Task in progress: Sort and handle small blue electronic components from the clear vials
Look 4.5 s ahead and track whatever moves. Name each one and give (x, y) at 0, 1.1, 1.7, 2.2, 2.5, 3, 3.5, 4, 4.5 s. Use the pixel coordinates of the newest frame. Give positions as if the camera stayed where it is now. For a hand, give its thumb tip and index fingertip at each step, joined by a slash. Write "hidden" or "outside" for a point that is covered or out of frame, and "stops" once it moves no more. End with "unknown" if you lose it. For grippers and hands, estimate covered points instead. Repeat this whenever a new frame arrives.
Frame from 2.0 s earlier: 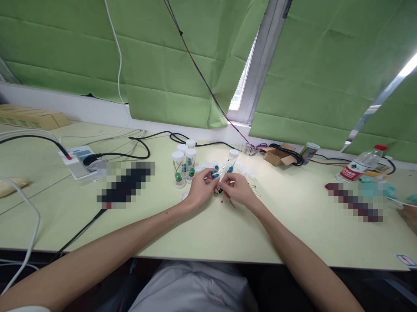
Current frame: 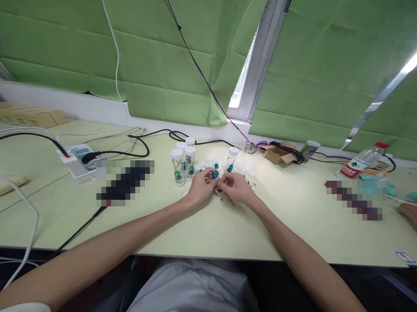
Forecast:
right hand: (221, 185)/(221, 189) (217, 181)/(218, 187) (217, 181)/(218, 187) (217, 179)/(218, 186) (217, 181)/(217, 184) (218, 181)/(216, 181) (222, 174)/(220, 177) (227, 168)/(223, 173) (226, 167)/(224, 177)

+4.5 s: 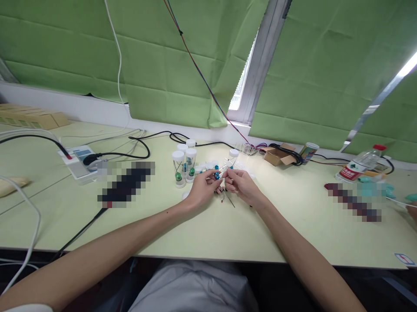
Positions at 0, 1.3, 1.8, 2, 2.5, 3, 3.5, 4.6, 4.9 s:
right hand: (227, 168)/(225, 178) (223, 173)/(226, 183) (228, 182)/(224, 184) (228, 180)/(224, 181) (234, 170)/(231, 170) (248, 164)/(243, 162) (244, 171)/(241, 172) (248, 184)/(244, 187) (247, 184)/(244, 188)

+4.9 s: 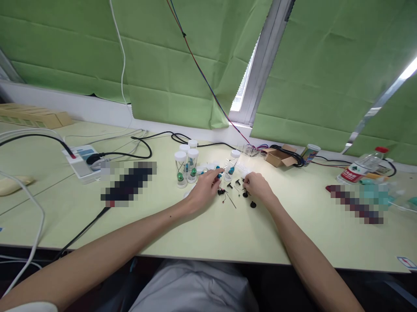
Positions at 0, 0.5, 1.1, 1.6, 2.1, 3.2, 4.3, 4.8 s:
left hand: (220, 181)/(225, 171) (220, 179)/(224, 170) (227, 182)/(226, 173) (230, 184)/(229, 177) (222, 178)/(226, 175) stops
right hand: (248, 185)/(245, 189) (246, 180)/(244, 184) (230, 173)/(231, 177) (227, 173)/(228, 177) (230, 171)/(229, 175) (231, 169)/(230, 173) (227, 172)/(227, 176) (224, 175)/(223, 178)

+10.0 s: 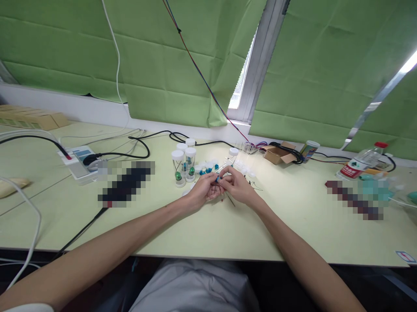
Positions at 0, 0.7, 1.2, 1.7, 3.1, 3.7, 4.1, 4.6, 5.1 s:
small blue electronic component with wire leads: (218, 179) (217, 181) hidden hidden hidden hidden (213, 165) (208, 161) (209, 165)
left hand: (222, 175)/(220, 181) (222, 175)/(220, 181) (221, 175)/(220, 182) (218, 173)/(217, 182) (218, 180)/(222, 180) (219, 178)/(222, 175) (214, 167)/(217, 165) (209, 162)/(212, 163) (210, 162)/(212, 167)
right hand: (219, 181)/(220, 178) (220, 183)/(219, 184) (218, 185)/(218, 191) (217, 185)/(214, 190) (219, 185)/(218, 186) (218, 181)/(216, 183) (217, 175)/(218, 179) (219, 173)/(221, 178) (232, 169)/(229, 169)

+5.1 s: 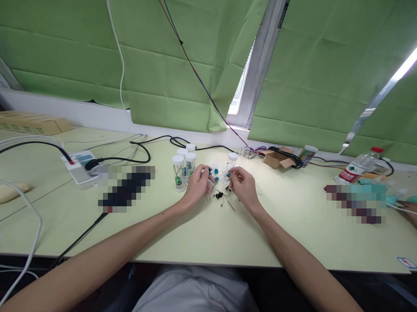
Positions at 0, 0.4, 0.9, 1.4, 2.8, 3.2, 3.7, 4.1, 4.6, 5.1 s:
small blue electronic component with wire leads: (209, 170) (206, 169) (207, 171) (209, 171) (207, 167) (206, 167) (204, 168) (208, 169) (203, 160) (206, 163)
left hand: (210, 167)/(212, 172) (207, 167)/(208, 170) (208, 169)/(210, 171) (209, 170)/(211, 171) (214, 168)/(210, 165) (213, 169)/(210, 165) (212, 168)/(207, 166) (216, 173)/(212, 166) (210, 165)/(205, 155) (213, 168)/(210, 159)
right hand: (232, 174)/(229, 174) (210, 190)/(214, 198) (207, 192)/(213, 202) (206, 194)/(214, 203) (211, 185)/(214, 193) (211, 186)/(215, 194) (210, 187)/(215, 194) (212, 185)/(216, 193) (209, 191)/(209, 193) (205, 199)/(202, 199)

